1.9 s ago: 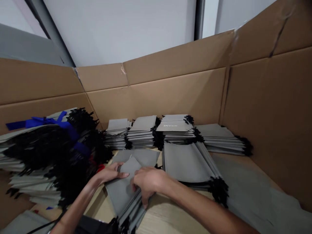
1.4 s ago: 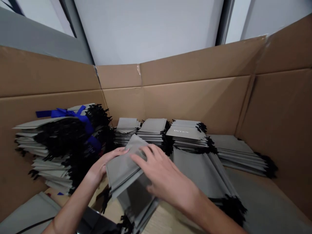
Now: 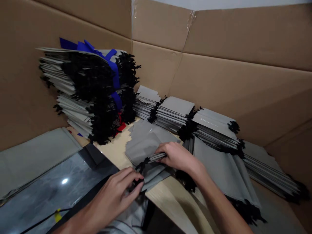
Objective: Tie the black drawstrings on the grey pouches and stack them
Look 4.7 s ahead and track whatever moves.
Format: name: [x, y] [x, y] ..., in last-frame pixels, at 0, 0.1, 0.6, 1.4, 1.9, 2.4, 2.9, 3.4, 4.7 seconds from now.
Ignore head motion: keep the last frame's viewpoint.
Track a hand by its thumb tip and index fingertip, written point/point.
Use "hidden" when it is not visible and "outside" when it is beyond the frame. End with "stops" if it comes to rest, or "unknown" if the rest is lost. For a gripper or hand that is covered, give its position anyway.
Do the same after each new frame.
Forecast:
small stack of grey drawstring pouches: [147, 158] [148, 160] [148, 153] [150, 153] [147, 153] [148, 154] [147, 154] [147, 157] [153, 152]
left hand: [140, 181]/[144, 182] [140, 176]/[139, 182] [138, 168]/[135, 167] [141, 174]/[142, 172] [137, 162]/[137, 168] [133, 174]/[135, 177] [133, 181]/[133, 181] [144, 183]/[138, 187] unknown
right hand: [159, 161]/[154, 159] [158, 164]/[154, 161] [155, 159]/[151, 154] [155, 153]/[156, 153] [154, 157]/[150, 153] [155, 156]/[151, 153] [155, 157]/[151, 152] [144, 167]/[145, 155] [147, 185]/[147, 178]

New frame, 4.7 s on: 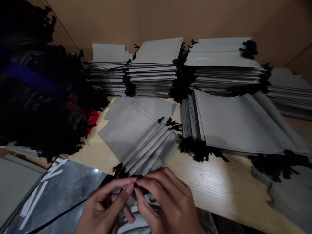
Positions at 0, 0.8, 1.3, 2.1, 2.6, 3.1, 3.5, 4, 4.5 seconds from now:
small stack of grey drawstring pouches: [138, 140] [139, 141] [140, 141] [139, 144] [140, 143] [139, 144] [137, 144] [132, 140] [130, 136]
right hand: [142, 191]/[137, 185] [151, 191]/[144, 189] [152, 195]/[145, 195] [157, 207]/[148, 204] [159, 208]/[148, 204] [160, 210]/[147, 204] [156, 214]/[145, 206] [147, 195]/[134, 190] [155, 191]/[142, 188]

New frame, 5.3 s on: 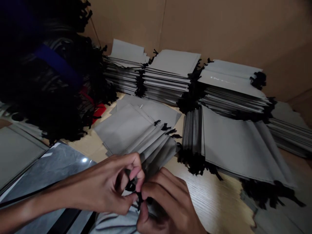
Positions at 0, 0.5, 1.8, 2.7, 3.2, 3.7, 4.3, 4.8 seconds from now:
small stack of grey drawstring pouches: [136, 138] [137, 139] [133, 143] [132, 143] [133, 143] [132, 143] [131, 144] [129, 146]
left hand: [129, 198]/[134, 185] [136, 200]/[137, 184] [120, 198]/[134, 190] [112, 192]/[115, 188] [111, 189]/[113, 190] [113, 195]/[117, 177] [122, 194]/[119, 198] [123, 194]/[122, 189]
right hand: [149, 201]/[141, 198] [146, 196]/[140, 195] [135, 191]/[134, 195] [135, 190]/[134, 197] [136, 192]/[135, 199] [135, 189]/[135, 195] [135, 194]/[126, 193] [135, 197]/[130, 203]

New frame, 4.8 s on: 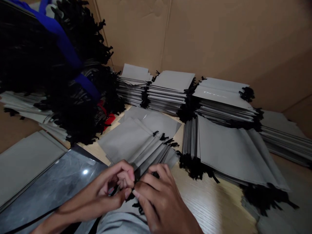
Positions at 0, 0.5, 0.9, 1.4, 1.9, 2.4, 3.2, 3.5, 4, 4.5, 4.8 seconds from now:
small stack of grey drawstring pouches: [136, 148] [137, 146] [140, 139] [140, 144] [139, 146] [138, 146] [138, 145] [139, 144] [141, 141] stops
left hand: [130, 189]/[129, 184] [130, 183]/[124, 176] [127, 175]/[128, 175] [125, 164]/[126, 161] [125, 157]/[126, 155] [126, 156]/[127, 153] [115, 179]/[117, 180] [128, 192]/[129, 180] [132, 186]/[130, 176] [131, 183]/[130, 183] [129, 186]/[129, 188]
right hand: [140, 192]/[135, 197] [141, 190]/[138, 194] [144, 182]/[134, 173] [146, 183]/[144, 184] [145, 188]/[138, 181] [145, 187]/[139, 178] [143, 177]/[138, 174] [143, 178]/[139, 176] [148, 180]/[142, 174] [141, 190]/[138, 187] [140, 192]/[136, 188]

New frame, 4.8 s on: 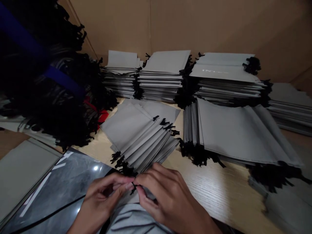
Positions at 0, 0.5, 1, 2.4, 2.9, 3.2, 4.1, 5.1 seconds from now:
left hand: [130, 184]/[131, 185] [130, 186]/[132, 184] [125, 189]/[132, 189] [132, 187]/[132, 179] [133, 193]/[131, 187] [130, 190]/[128, 189] [128, 198]/[127, 193] [103, 175]/[95, 207]
right hand: [142, 189]/[136, 187] [146, 190]/[137, 190] [143, 191]/[138, 196] [138, 190]/[135, 191] [141, 184]/[136, 181] [142, 185]/[135, 183] stops

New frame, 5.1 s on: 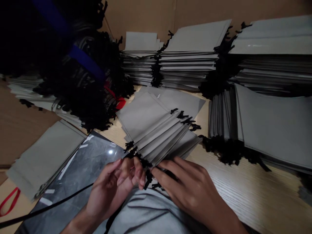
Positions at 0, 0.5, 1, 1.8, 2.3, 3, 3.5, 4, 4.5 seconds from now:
left hand: [124, 158]/[118, 185] [123, 159]/[118, 188] [114, 186]/[104, 223] [119, 186]/[108, 221] [116, 171]/[103, 197] [146, 179]/[152, 174] [143, 172]/[139, 175] [139, 183]/[136, 180] [131, 176]/[135, 172]
right hand: [163, 175]/[153, 170] [163, 174]/[153, 169] [166, 177]/[154, 174] [164, 178]/[155, 174] [162, 174]/[153, 169] [160, 174]/[154, 171] [151, 172]/[154, 174] [151, 179]/[155, 182] [153, 179]/[155, 185]

